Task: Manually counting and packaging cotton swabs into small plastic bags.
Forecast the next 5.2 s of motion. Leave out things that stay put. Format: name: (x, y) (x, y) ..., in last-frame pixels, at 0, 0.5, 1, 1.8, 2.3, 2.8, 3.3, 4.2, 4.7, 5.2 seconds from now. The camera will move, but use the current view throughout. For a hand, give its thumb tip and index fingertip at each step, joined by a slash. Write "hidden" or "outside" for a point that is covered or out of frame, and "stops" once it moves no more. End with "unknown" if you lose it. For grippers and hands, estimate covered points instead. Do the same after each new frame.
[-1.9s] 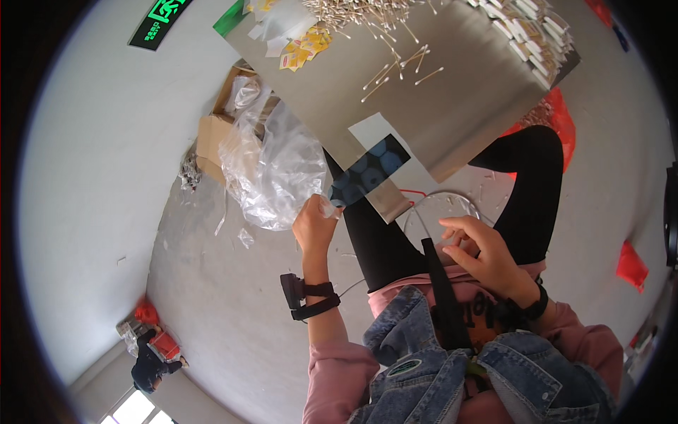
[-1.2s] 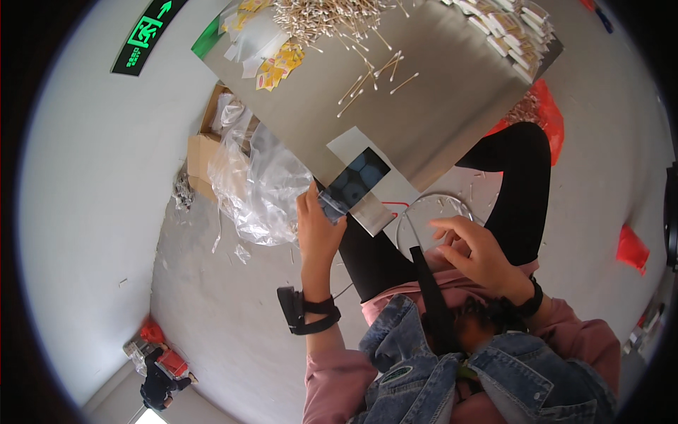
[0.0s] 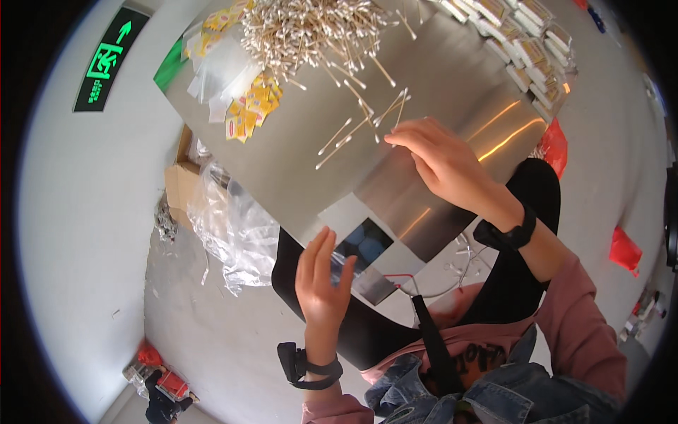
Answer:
small bunch of cotton swabs: (364, 125) (365, 128) (397, 134) (380, 152) (372, 160) (382, 156) (400, 145) (398, 155) (405, 150) (414, 150)
left hand: (348, 255)/(330, 228) (329, 155)/(325, 141) (358, 121)/(353, 107) (345, 144)/(345, 133) (322, 161)/(319, 137) (375, 172)/(363, 151) (392, 169)/(378, 153) (379, 173)/(375, 165) (380, 179)/(377, 172) (393, 165)/(385, 155)
right hand: (415, 156)/(390, 137) (405, 131)/(392, 124) (405, 135)/(402, 132) (401, 154)/(397, 150) (391, 162)/(374, 154) (398, 153)/(380, 142) (404, 125)/(389, 120) (499, 156)/(490, 122) (411, 133)/(408, 125) (423, 123)/(422, 121)

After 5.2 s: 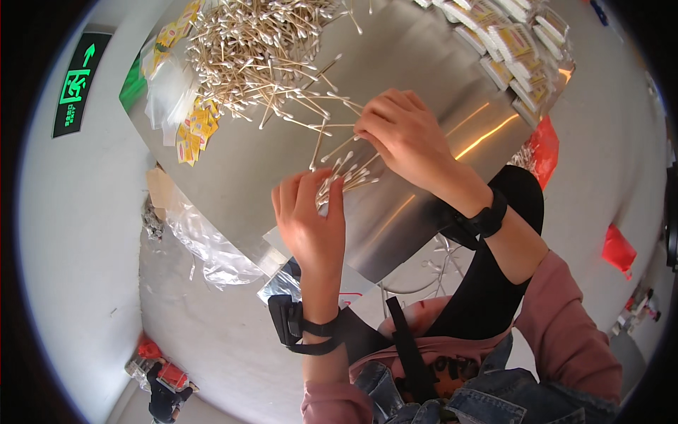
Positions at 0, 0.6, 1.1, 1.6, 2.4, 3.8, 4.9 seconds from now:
left hand: (337, 185)/(327, 175) (331, 170)/(328, 166) (299, 166)/(299, 166) (415, 283)/(413, 275) (304, 154)/(300, 148) (417, 353)/(419, 346) (411, 356)/(416, 350)
right hand: (373, 134)/(369, 134) (362, 166)/(358, 162) (358, 160)/(359, 157) (364, 138)/(358, 136) (331, 142)/(326, 132) (429, 336)/(418, 333) (450, 363)/(442, 353)

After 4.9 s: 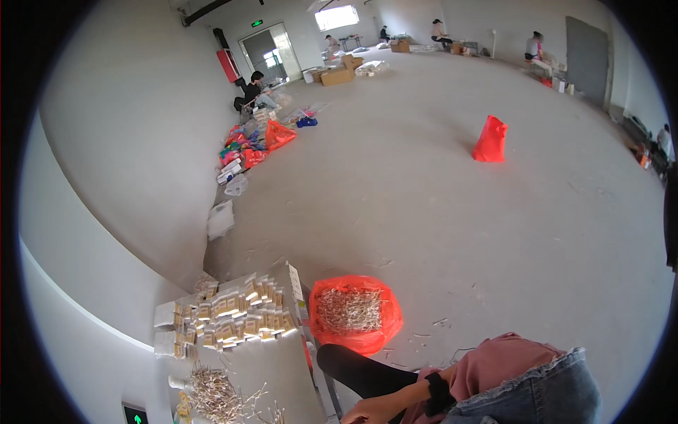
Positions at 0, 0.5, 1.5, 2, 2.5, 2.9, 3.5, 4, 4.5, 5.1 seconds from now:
small bunch of cotton swabs: (275, 416) (275, 416) (275, 416) (275, 416) outside outside outside stops
right hand: outside outside (358, 309)/(355, 307) (304, 368)/(286, 361) (293, 420)/(279, 421) (296, 423)/outside (291, 419)/outside (287, 411)/(278, 413) stops

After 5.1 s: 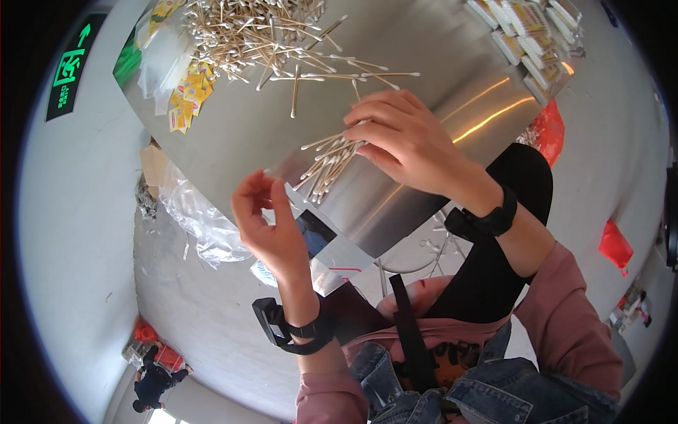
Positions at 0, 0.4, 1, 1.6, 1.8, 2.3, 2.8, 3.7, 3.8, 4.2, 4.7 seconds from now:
small bunch of cotton swabs: (331, 164) (337, 157) (343, 161) (330, 166) (335, 162) (347, 158) (340, 185) (372, 178) (373, 177) (372, 182) (375, 186)
single wooden cotton swab: (271, 175) (372, 230) hidden hidden hidden hidden hidden hidden hidden hidden hidden
left hand: (276, 182)/(264, 173) (359, 235)/(345, 217) (343, 194)/(336, 191) (323, 190)/(304, 173) (329, 185)/(316, 161) (337, 185)/(332, 172) (329, 207)/(326, 201) (415, 194)/(344, 165) (415, 196)/(345, 165) (402, 183)/(338, 154) (408, 178)/(340, 150)
right hand: (365, 148)/(356, 136) (395, 231)/(391, 224) (490, 136)/(486, 116) (370, 177)/(365, 176) (363, 179)/(356, 176) (377, 150)/(360, 141) (389, 124)/(381, 124) (393, 120)/(384, 118) (384, 125)/(376, 122) (354, 164)/(345, 158) (358, 154)/(359, 151)

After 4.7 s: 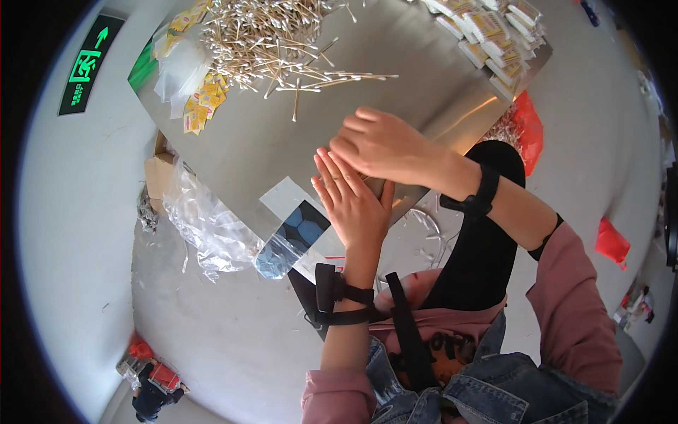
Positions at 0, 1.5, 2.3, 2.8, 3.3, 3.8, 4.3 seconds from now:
small bunch of cotton swabs: (362, 178) (329, 152) (326, 151) (324, 147) (323, 149) (327, 152) (327, 154)
left hand: (392, 174)/(332, 151) (324, 201)/(296, 189) (336, 185)/(331, 185) (286, 180)/(266, 161) (261, 177)/(257, 153) unknown
right hand: (347, 151)/(348, 148) (369, 158)/(360, 145) (363, 157)/(356, 149) (350, 127)/(335, 108) (339, 113)/(328, 99) (328, 133)/(313, 117) (344, 128)/(324, 111)

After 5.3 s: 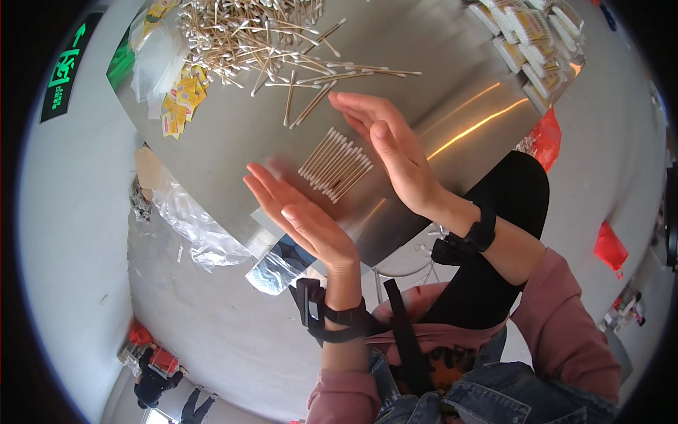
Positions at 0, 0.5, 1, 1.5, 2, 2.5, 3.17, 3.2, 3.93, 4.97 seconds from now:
small bunch of cotton swabs: (336, 165) (335, 171) stops
left hand: (281, 209)/(248, 176) (272, 211)/(258, 162) (302, 259)/(270, 245) (342, 223)/(336, 217) (352, 224)/(344, 199) (373, 234)/(361, 209) (377, 228)/(357, 202) (375, 228)/(355, 202) (352, 191)/(300, 167) (340, 206)/(333, 205)
right hand: (381, 123)/(343, 96) (368, 131)/(325, 112) (416, 117)/(399, 107) (404, 140)/(391, 147) (395, 162)/(386, 170) (376, 198)/(386, 198) (427, 227)/(428, 217) (435, 237)/(439, 224) (431, 109)/(423, 92) (378, 181)/(377, 172)

